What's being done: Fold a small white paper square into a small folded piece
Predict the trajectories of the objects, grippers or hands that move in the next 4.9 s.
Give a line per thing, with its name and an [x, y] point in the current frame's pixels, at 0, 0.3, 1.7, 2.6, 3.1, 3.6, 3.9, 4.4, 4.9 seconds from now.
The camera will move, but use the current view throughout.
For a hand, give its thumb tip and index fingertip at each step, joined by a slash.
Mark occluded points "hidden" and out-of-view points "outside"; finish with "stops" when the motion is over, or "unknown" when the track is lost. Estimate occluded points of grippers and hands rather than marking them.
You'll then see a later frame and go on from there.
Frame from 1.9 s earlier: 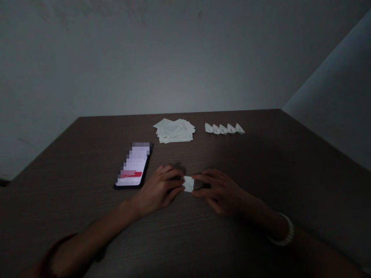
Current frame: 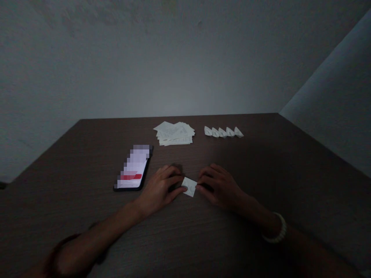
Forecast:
small folded white paper: [189, 186] [190, 188] [192, 192] [191, 192] [192, 192] [191, 193] stops
left hand: [186, 189]/[185, 182] [186, 190]/[187, 185] [182, 194]/[193, 194] [183, 195]/[187, 193] [178, 202]/[187, 196] [186, 198]/[188, 196] [188, 197]/[193, 199] [184, 200]/[190, 200] [183, 201]/[191, 200]
right hand: [198, 188]/[198, 186] [196, 188]/[197, 186] [203, 196]/[196, 194] [203, 194]/[201, 195] [208, 197]/[202, 195] [199, 197]/[198, 193] [199, 196]/[196, 195] [202, 196]/[195, 198] [203, 199]/[196, 197]

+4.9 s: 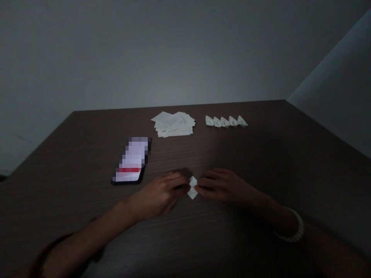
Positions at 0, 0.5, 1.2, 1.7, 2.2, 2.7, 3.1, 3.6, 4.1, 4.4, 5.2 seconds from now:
left hand: [184, 195]/[192, 193] [185, 198]/[194, 195] [180, 193]/[184, 193] [181, 195]/[190, 190] [182, 195]/[192, 190] [181, 195]/[191, 188] [181, 196]/[191, 189] [183, 198]/[195, 190] [182, 197]/[194, 189] [182, 197]/[188, 190] [184, 200]/[195, 194]
right hand: [205, 191]/[197, 190] [197, 196]/[199, 193] [197, 194]/[194, 191] [197, 193]/[195, 191] [199, 193]/[197, 191] [200, 192]/[202, 192] [201, 192]/[197, 190] [201, 192]/[198, 189] [202, 193]/[198, 190] [201, 192]/[199, 191] [206, 191]/[205, 191]

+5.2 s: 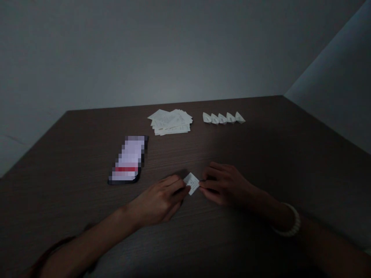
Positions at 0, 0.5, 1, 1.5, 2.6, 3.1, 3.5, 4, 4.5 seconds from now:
left hand: [182, 198]/[193, 191] [182, 198]/[194, 187] [182, 196]/[190, 187] [182, 190]/[183, 191] [188, 187]/[184, 186] [187, 186]/[187, 175] [183, 182]/[186, 183] [186, 189]/[186, 190] [184, 188]/[186, 191]
right hand: [203, 188]/[202, 188] [204, 189]/[197, 186] [204, 189]/[196, 186] [198, 187]/[200, 187] [197, 188]/[198, 182] [196, 187]/[197, 182] [199, 178]/[199, 179] [199, 184]/[196, 183] [199, 184]/[198, 182]

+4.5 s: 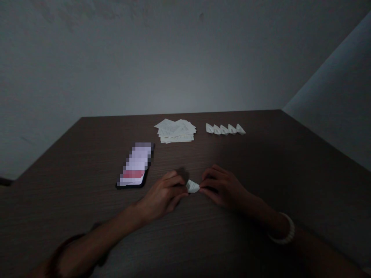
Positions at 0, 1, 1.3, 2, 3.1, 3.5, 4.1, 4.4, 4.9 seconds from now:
left hand: [188, 194]/[190, 197] [187, 185]/[182, 190] [187, 185]/[182, 188] [187, 188]/[189, 185] [189, 188]/[190, 187] [190, 187]/[192, 188] [191, 188]/[193, 189] [189, 183]/[190, 183] [191, 195]/[199, 188]
right hand: [202, 191]/[201, 189] [199, 184]/[202, 186] [199, 185]/[201, 185] [196, 189]/[198, 186] [196, 187]/[198, 188] [195, 186]/[196, 186] [197, 183]/[198, 185] [199, 184]/[197, 178] [198, 183]/[197, 182]

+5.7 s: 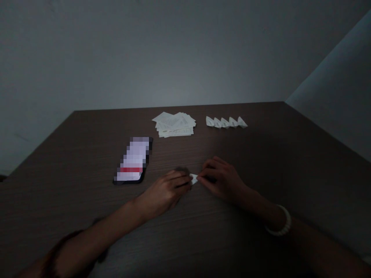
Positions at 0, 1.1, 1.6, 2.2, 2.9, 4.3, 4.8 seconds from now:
left hand: [189, 191]/[195, 189] [186, 195]/[193, 192] [190, 192]/[193, 192] [186, 182]/[186, 184] [187, 181]/[191, 178] [189, 181]/[195, 177] [188, 179]/[195, 179]
right hand: [199, 178]/[200, 179] [206, 186]/[197, 184] [207, 178]/[203, 177] [199, 182]/[198, 179] [199, 178]/[196, 173] [196, 183]/[193, 181] [197, 182]/[193, 176]

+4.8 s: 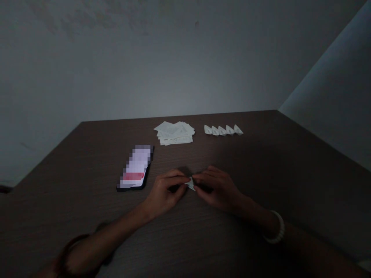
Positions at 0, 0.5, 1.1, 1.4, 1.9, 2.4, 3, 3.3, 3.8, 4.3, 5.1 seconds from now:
left hand: [187, 184]/[194, 184] [189, 183]/[189, 182] [190, 186]/[191, 190] [189, 186]/[190, 189] [188, 188]/[195, 186] [187, 193]/[196, 192] [189, 197]/[197, 195] [191, 194]/[195, 195] [190, 189]/[195, 186] [192, 192]/[193, 190] [191, 189]/[192, 187]

